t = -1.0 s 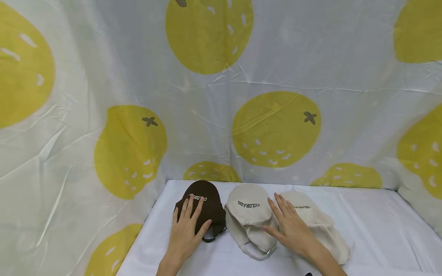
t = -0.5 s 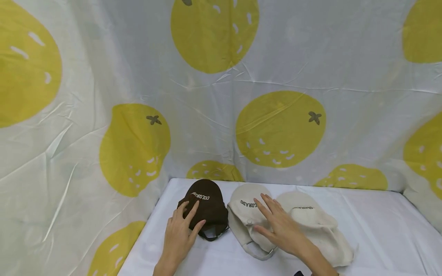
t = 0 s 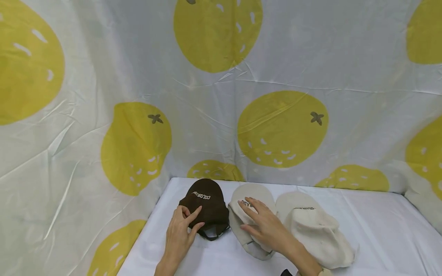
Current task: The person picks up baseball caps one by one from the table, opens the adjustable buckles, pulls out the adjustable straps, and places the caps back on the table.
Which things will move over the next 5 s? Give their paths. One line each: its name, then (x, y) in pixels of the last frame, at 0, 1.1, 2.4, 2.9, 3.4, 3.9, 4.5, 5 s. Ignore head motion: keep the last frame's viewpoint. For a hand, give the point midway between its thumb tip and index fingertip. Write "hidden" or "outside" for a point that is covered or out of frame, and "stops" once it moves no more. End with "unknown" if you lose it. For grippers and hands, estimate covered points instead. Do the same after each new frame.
dark brown baseball cap: (204, 206) (204, 206) (204, 206) (204, 205) (204, 209) (209, 220) (216, 237) (226, 247)
left hand: (199, 216) (199, 217) (200, 215) (199, 216) (200, 216) (204, 216) (210, 220) (219, 226)
right hand: (235, 215) (213, 222) (213, 221) (213, 221) (213, 219) (214, 220) (222, 224) (232, 231)

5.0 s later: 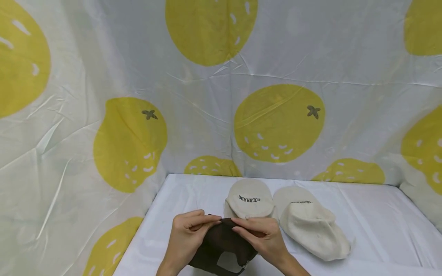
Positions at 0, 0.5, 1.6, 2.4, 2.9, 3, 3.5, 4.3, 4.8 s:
dark brown baseball cap: (222, 244) (226, 247) (226, 234) (227, 232) (229, 231) (229, 230) (226, 226) (227, 222) (226, 220)
left hand: (215, 223) (221, 224) (227, 234) (228, 233) (226, 223) (225, 221) (223, 214) (222, 207) (223, 205)
right hand: (229, 228) (235, 231) (238, 213) (237, 209) (241, 215) (243, 217) (252, 231) (248, 235) (247, 233)

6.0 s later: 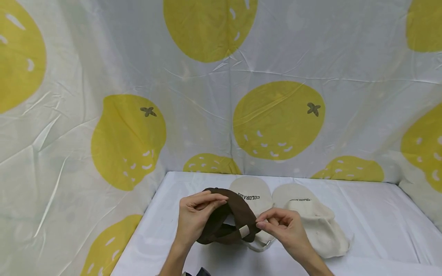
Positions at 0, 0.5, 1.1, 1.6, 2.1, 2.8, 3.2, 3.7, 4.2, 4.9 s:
dark brown baseball cap: (225, 215) (226, 214) (218, 212) stops
left hand: (220, 202) (223, 205) (242, 219) (245, 222) (241, 221) (244, 218) (243, 217) (244, 218) (241, 216) (239, 215)
right hand: (254, 225) (254, 218) (250, 216) (249, 219) (250, 220) (248, 221) (248, 221) (248, 222) (245, 222) (241, 223)

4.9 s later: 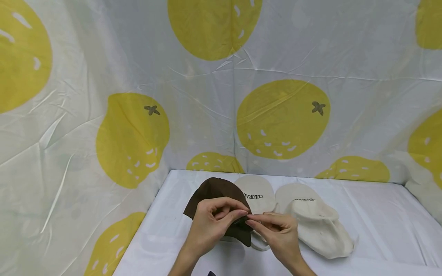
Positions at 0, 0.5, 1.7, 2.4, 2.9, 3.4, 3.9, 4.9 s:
left hand: (242, 214) (244, 214) (243, 218) (242, 217) (242, 217) (239, 215) (227, 208) (231, 211)

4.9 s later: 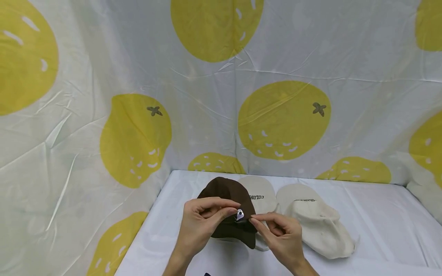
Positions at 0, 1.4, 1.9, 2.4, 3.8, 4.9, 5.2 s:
right hand: (247, 222) (252, 217) (253, 216) (254, 214) (253, 215) (250, 217) (249, 216)

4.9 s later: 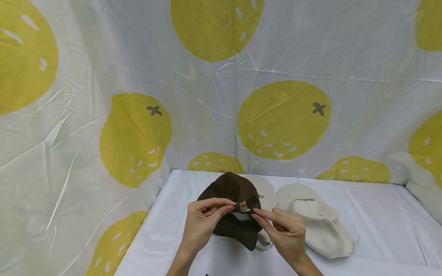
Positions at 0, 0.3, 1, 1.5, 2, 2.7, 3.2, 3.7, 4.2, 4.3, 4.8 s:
right hand: (250, 216) (249, 216) (248, 215) (247, 212) (247, 209) (247, 209) (246, 210) (247, 209) (248, 208) (249, 208) (252, 205)

